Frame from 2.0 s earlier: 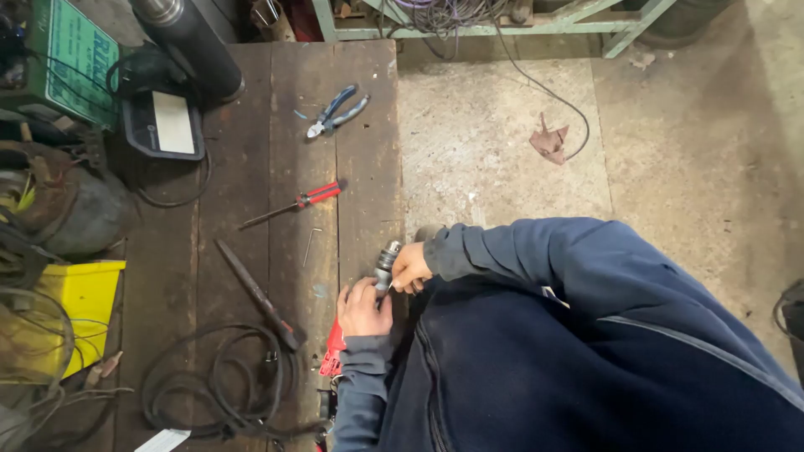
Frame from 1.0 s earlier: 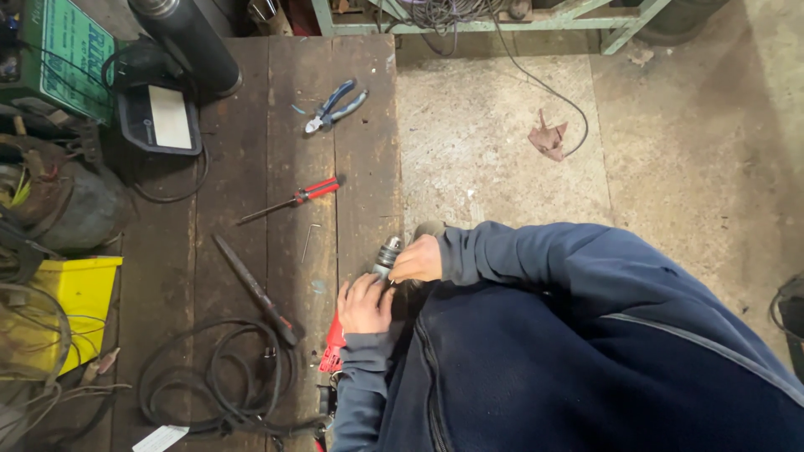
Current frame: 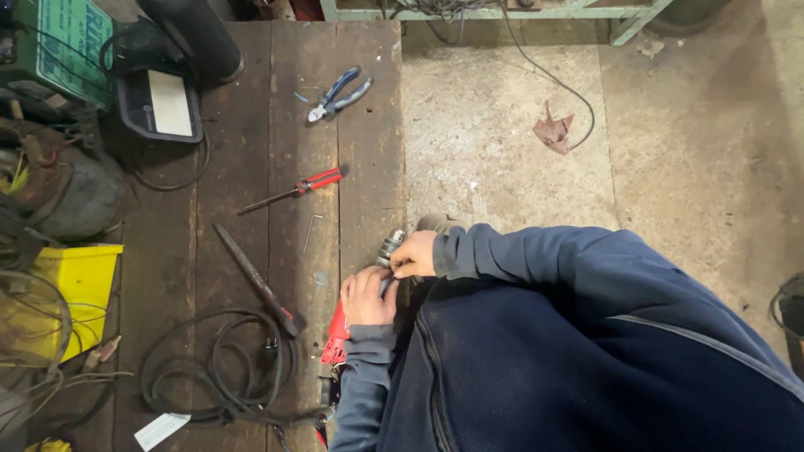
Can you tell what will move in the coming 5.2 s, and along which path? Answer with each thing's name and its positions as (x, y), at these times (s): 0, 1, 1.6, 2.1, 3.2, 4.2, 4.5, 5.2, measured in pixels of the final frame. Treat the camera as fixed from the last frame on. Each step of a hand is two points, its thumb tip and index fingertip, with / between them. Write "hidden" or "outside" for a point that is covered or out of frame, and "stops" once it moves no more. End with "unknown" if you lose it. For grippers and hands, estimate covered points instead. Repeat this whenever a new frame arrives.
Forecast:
red drill motor housing: (343, 324) (384, 278) (377, 288) (387, 278) (382, 278) (395, 227) (395, 232) (403, 229)
grey drill gearbox with chuck and armature: (388, 254) (405, 234) (406, 226) (411, 216) (408, 212) (423, 175) (424, 177) (431, 174)
left hand: (395, 281)/(386, 272) (409, 286)/(378, 262) (414, 263)/(407, 250) (420, 269)/(388, 246) (425, 251)/(406, 241) (440, 309)/(435, 312) (439, 310)/(433, 313) (425, 339)/(421, 341)
right hand: (399, 277)/(398, 272) (419, 242)/(416, 239) (422, 238)/(414, 235) (427, 243)/(426, 230) (428, 223)/(429, 219) (445, 266)/(436, 257) (438, 267)/(431, 260) (428, 265)/(431, 263)

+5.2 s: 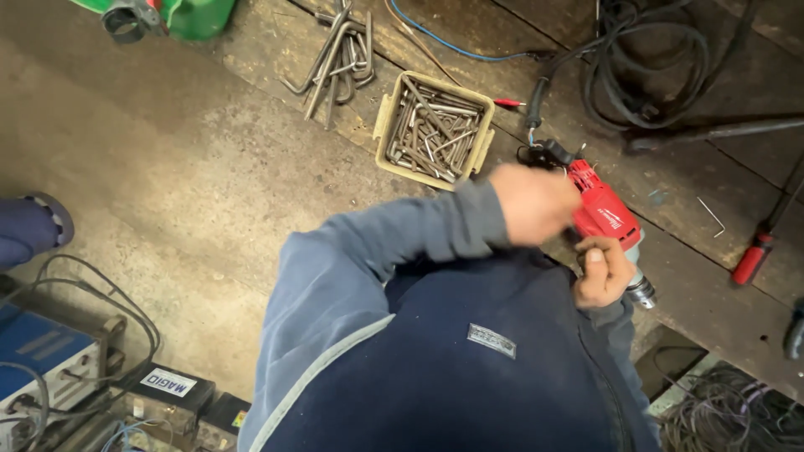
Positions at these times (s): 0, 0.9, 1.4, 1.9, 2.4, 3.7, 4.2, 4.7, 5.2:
red drill motor housing: (601, 211) (601, 211) (601, 211) (601, 211) (537, 141) (510, 158) (517, 160) stops
grey drill gearbox with chuck and armature: (634, 270) (634, 270) (634, 270) (634, 270) (565, 202) (524, 214) (523, 215) (526, 217) (530, 228)
small silver hex key: hidden (537, 232) hidden hidden hidden (438, 134) stops
left hand: (566, 219)/(564, 211) (422, 34)/(447, 14) (587, 196)/(612, 195) (541, 190)/(563, 183) (531, 190)/(611, 137) (531, 191)/(578, 169) (537, 188)/(578, 170) (529, 189)/(581, 168) (521, 195)/(577, 169)
right hand: (597, 250)/(585, 246) (536, 244)/(541, 248) (525, 219)/(526, 213) (568, 248)/(577, 245) (556, 258)/(564, 254) (523, 225)/(578, 197) (524, 227)/(578, 200) (530, 231)/(586, 206) (536, 243)/(594, 222)

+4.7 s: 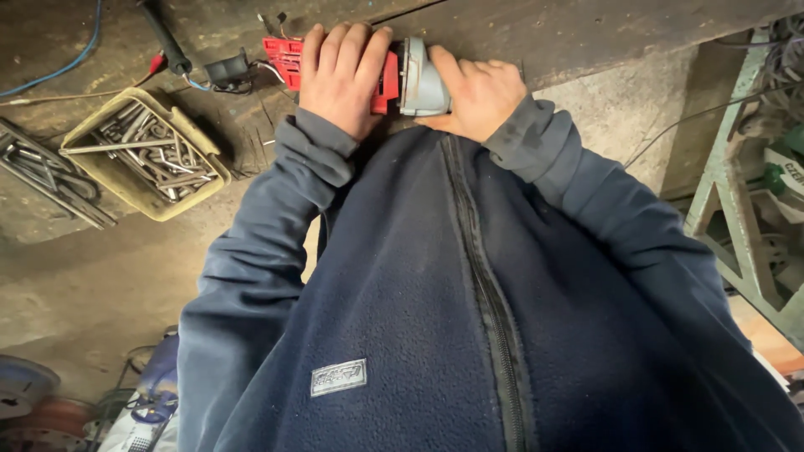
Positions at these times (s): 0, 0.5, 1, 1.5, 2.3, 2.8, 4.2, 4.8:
red drill motor housing: (339, 72) (339, 72) (337, 71) (338, 71) (287, 48) stops
grey drill gearbox with chuck and armature: (428, 80) (442, 84) (460, 86) (487, 89) (545, 134) (574, 187) (566, 152) (566, 158)
left hand: (376, 93)/(382, 31) (379, 101)/(383, 32) (380, 108)/(385, 29) (373, 96)/(381, 27) (417, 138)/(386, 62) (465, 211)/(480, 155) (498, 196)/(441, 156) (476, 193)/(470, 121)
right hand: (421, 121)/(437, 46) (436, 125)/(458, 52) (455, 129)/(480, 55) (484, 128)/(514, 63) (547, 158)/(594, 89) (588, 135)/(595, 115) (538, 153)/(580, 82) (538, 162)/(576, 87)

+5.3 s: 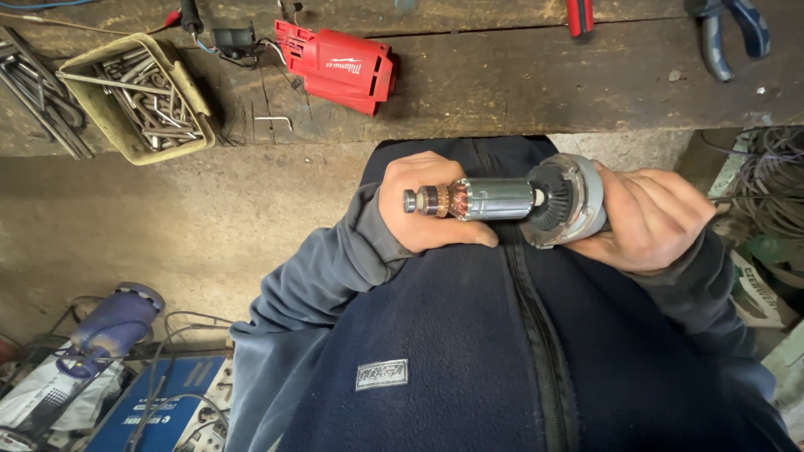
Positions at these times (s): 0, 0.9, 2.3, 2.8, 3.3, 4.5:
grey drill gearbox with chuck and armature: (557, 201) (546, 197) (543, 192) (550, 185) (545, 178) (521, 183)
left hand: (488, 248)/(459, 201) (484, 225)/(473, 186) (483, 222)/(491, 192) (436, 196)/(436, 139) (440, 184)/(435, 146) (494, 188)/(490, 138)
right hand: (547, 220)/(598, 164) (536, 221)/(580, 161) (532, 226)/(576, 159) (541, 219)/(585, 151) (538, 217)/(568, 142) (549, 239)/(537, 184)

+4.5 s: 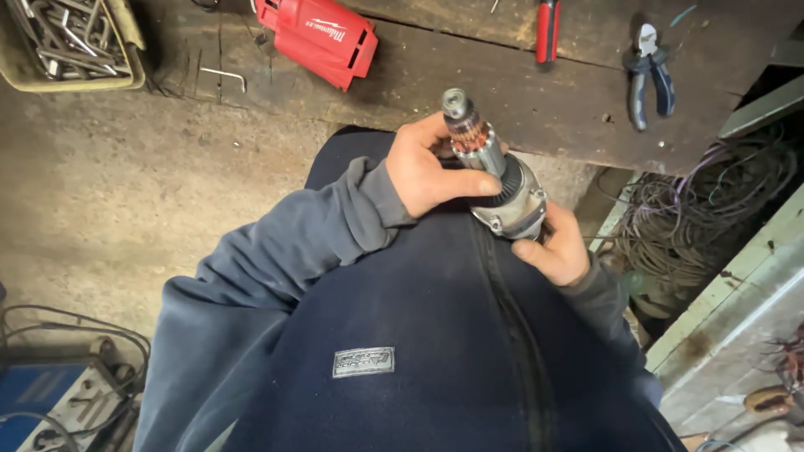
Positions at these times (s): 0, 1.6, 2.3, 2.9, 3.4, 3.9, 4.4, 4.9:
red drill motor housing: (319, 33) hidden (259, 98) (273, 165) (304, 171) (312, 169) (321, 154) (325, 161)
grey drill gearbox with chuck and armature: (505, 191) (500, 138) (520, 114) (520, 103) (515, 105) (505, 98) (478, 84) (478, 84)
black plastic baffle ring: hidden hidden (254, 100) (212, 179) (242, 185) (261, 197) (325, 174) (339, 182)
right hand: (518, 248)/(508, 199) (493, 175)/(508, 169) (500, 156)/(521, 153) (498, 157)/(531, 144) (490, 147)/(526, 136) (503, 150)/(547, 126) (312, 233)/(315, 170) (312, 233)/(329, 200)

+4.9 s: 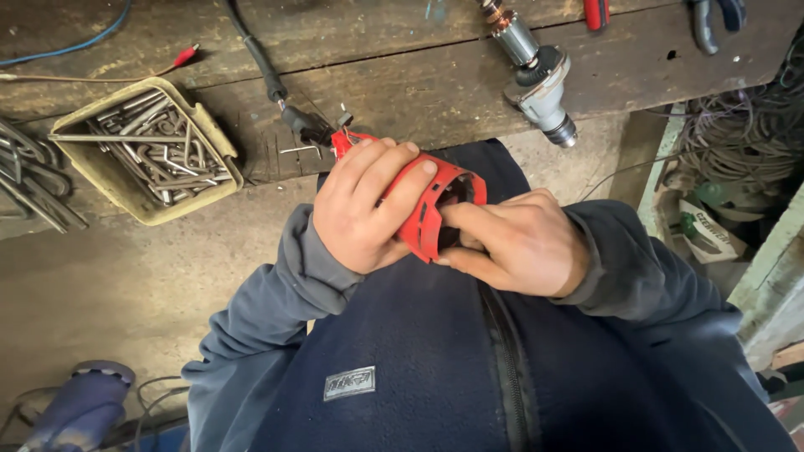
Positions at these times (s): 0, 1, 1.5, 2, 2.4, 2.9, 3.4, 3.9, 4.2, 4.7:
red drill motor housing: (417, 195) (401, 215) (394, 234) (410, 228) (422, 211) (424, 208) (432, 221) (419, 246) (416, 249) (422, 244)
black plastic baffle ring: (457, 211) (554, 151) (497, 129) (498, 123) (496, 112) stops
left hand: (430, 217)/(427, 162) (419, 225)/(378, 167) (411, 230)/(371, 188) (430, 242)/(377, 179) (447, 240)/(377, 154) (454, 229)/(370, 149) (453, 231)/(389, 169) (431, 268)/(394, 225) (429, 267)/(392, 244) (435, 266)/(397, 224)
right hand: (443, 259)/(452, 228) (525, 190)/(550, 169) (478, 158)/(495, 140) (475, 146)/(492, 131) (473, 137)/(489, 121) (477, 131)/(488, 116) (471, 134)/(488, 115) stops

